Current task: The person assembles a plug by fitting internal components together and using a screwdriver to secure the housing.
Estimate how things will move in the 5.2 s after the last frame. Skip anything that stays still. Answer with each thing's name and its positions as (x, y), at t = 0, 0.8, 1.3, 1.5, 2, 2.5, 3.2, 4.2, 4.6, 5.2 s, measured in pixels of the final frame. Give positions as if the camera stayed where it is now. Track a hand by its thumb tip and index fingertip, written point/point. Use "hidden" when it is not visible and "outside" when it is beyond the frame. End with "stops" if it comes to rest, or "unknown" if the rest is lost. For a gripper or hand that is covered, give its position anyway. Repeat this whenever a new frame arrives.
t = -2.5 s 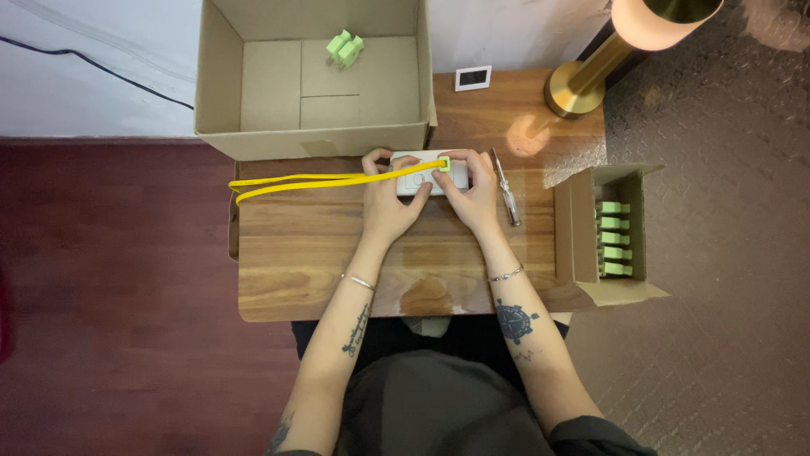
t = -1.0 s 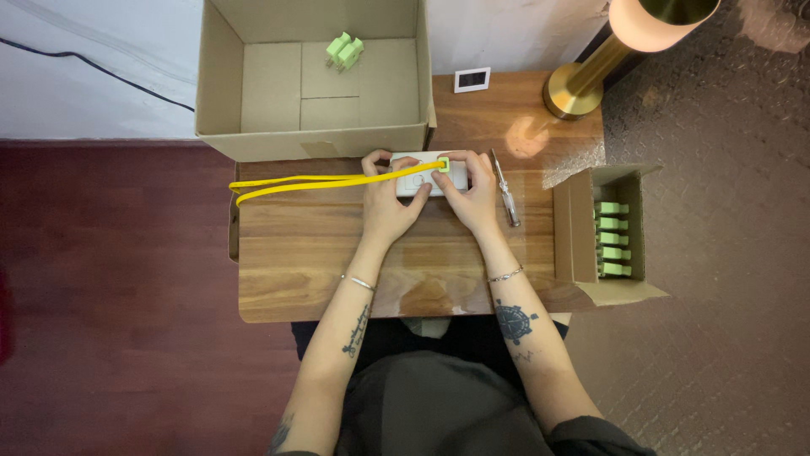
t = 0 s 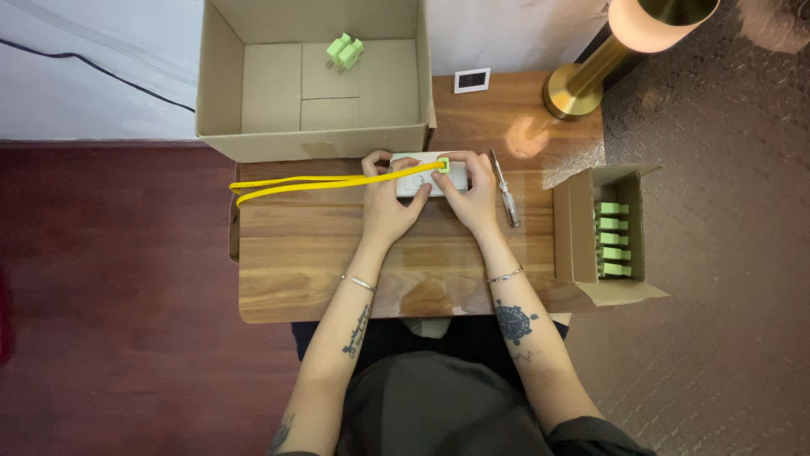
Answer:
left hand: (430, 187)/(415, 165) (431, 187)/(415, 165) (430, 187)/(418, 165) (430, 187)/(419, 165) (430, 187)/(418, 166) (431, 187)/(418, 166) (430, 187)/(418, 166) (429, 187)/(419, 167) (431, 185)/(422, 166) (418, 176)/(399, 157)

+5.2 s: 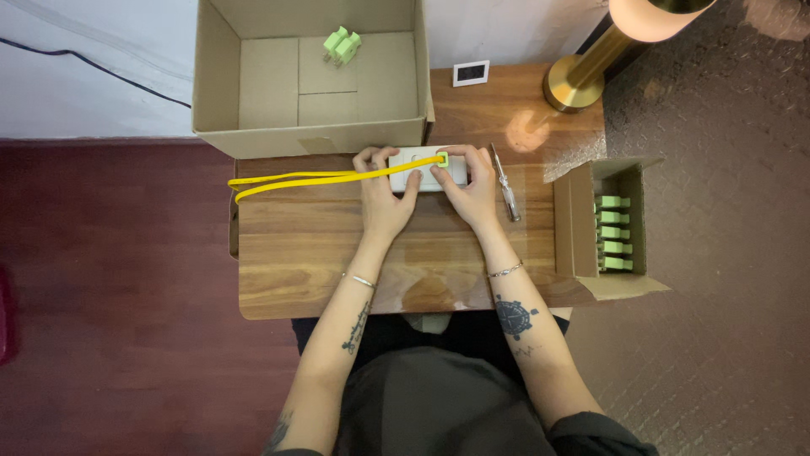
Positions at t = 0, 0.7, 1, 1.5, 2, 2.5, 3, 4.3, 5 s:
light green two-pin plug: (442, 158) (443, 159) (442, 159) (442, 159) (442, 159) (441, 162) (442, 161) (451, 226) (451, 228)
yellow power cable: (321, 180) (321, 180) (321, 180) (321, 180) (321, 180) (321, 180) (323, 181) (314, 213) (313, 213)
left hand: (417, 171)/(397, 152) (417, 171)/(396, 157) (418, 171)/(397, 156) (423, 172)/(400, 153) (427, 172)/(413, 149) (432, 181)/(419, 150) (434, 181)/(417, 152) (445, 240)/(448, 232) (453, 239)/(445, 222)
right hand: (431, 167)/(442, 154) (431, 167)/(443, 154) (431, 167)/(442, 154) (430, 166)/(441, 154) (429, 168)/(442, 152) (433, 174)/(438, 148) (434, 172)/(441, 152) (449, 238)/(452, 223) (501, 205)/(515, 193)

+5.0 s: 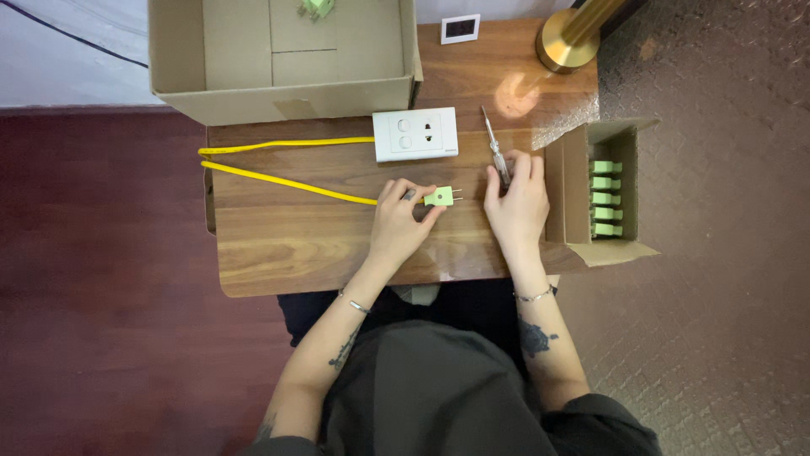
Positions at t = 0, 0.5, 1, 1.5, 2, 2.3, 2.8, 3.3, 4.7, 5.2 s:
clear-handled tester screwdriver: (496, 149) (502, 155) (473, 177) (463, 178) (459, 177) stops
right hand: (492, 171)/(506, 158) (501, 165)/(512, 158) (459, 176)/(475, 174) (449, 176)/(466, 174) (441, 179)/(457, 175) (443, 182)/(447, 180) (451, 194)/(445, 167) (451, 190)/(441, 193) (444, 191)/(442, 183) (436, 196)/(443, 178)

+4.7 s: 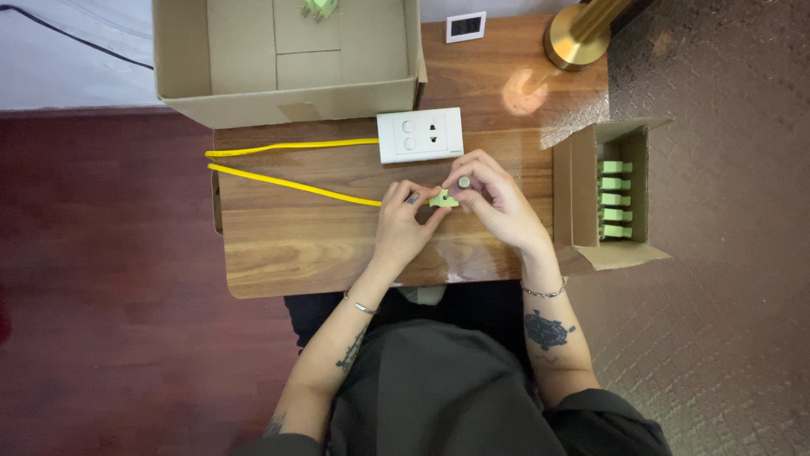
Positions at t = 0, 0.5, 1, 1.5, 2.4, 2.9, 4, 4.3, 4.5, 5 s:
right hand: (449, 194)/(447, 186) (441, 199)/(448, 181) (458, 189)/(443, 158) (459, 186)/(443, 180) (459, 190)/(447, 158) (456, 192)/(446, 185) (448, 195)/(454, 168) (459, 187)/(449, 183) (467, 185)/(446, 168) (463, 188)/(450, 181)

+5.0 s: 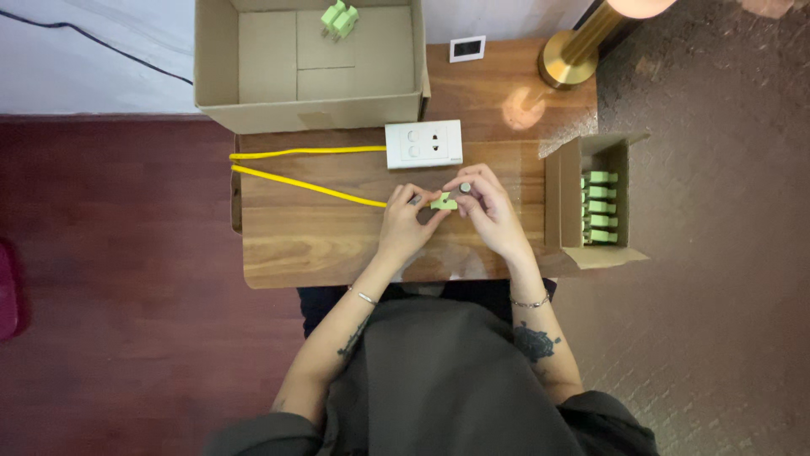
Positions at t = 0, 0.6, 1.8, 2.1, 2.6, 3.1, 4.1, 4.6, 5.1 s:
clear-handled tester screwdriver: (462, 190) (466, 192) (496, 156) stops
left hand: (447, 212)/(440, 198) (450, 211)/(441, 195) (441, 213)/(439, 192) (442, 220)/(439, 201) (440, 217)/(440, 197) (420, 214)/(423, 209) stops
right hand: (459, 192)/(448, 186) (454, 199)/(456, 186) (492, 182)/(493, 178) (465, 200)/(458, 193) (447, 213)/(451, 193) (444, 215)/(448, 196) (460, 199)/(467, 177) (464, 195)/(460, 190) (462, 197)/(461, 196)

